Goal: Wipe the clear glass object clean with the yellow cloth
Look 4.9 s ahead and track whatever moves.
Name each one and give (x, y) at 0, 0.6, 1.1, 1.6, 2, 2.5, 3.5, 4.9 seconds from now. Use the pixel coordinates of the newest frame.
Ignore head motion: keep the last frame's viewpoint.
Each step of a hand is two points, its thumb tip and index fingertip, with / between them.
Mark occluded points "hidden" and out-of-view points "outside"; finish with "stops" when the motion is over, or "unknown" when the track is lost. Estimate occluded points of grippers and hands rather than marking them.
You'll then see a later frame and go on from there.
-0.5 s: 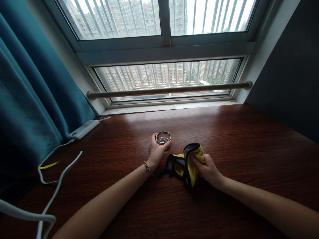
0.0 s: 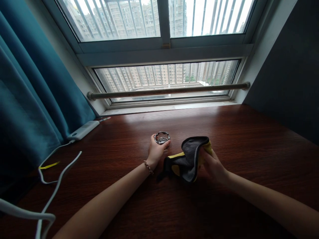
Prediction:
yellow and grey cloth: (188, 159) (200, 156) (203, 155) (200, 163) (202, 160) (202, 155) (202, 157) (189, 162)
left hand: (169, 141)/(158, 135) (169, 141)/(152, 130) (191, 174)/(198, 172) (179, 158)/(178, 158) (175, 154)/(174, 154) (196, 186)/(203, 166) (193, 176)/(191, 156) (191, 179)/(185, 156)
right hand: (199, 148)/(193, 151) (213, 133)/(215, 135) (211, 135)/(215, 130) (217, 148)/(216, 142) (216, 141)/(217, 141) (200, 150)/(199, 139) (213, 143)/(217, 143) (192, 159)/(193, 147)

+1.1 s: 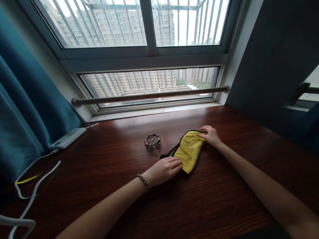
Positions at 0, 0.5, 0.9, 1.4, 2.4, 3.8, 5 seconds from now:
yellow and grey cloth: (188, 151) (186, 159) (188, 156) (186, 151) (187, 153) (175, 159) hidden
left hand: (179, 170)/(185, 168) (168, 157)/(167, 158) (165, 154)/(164, 155) (183, 180)/(189, 162) (181, 172)/(180, 154) (180, 175)/(175, 155) (168, 158)/(169, 146)
right hand: (198, 135)/(201, 130) (203, 145)/(202, 140) (202, 140)/(204, 140) (188, 149)/(187, 139) (199, 141)/(202, 141) (180, 157)/(181, 146) unknown

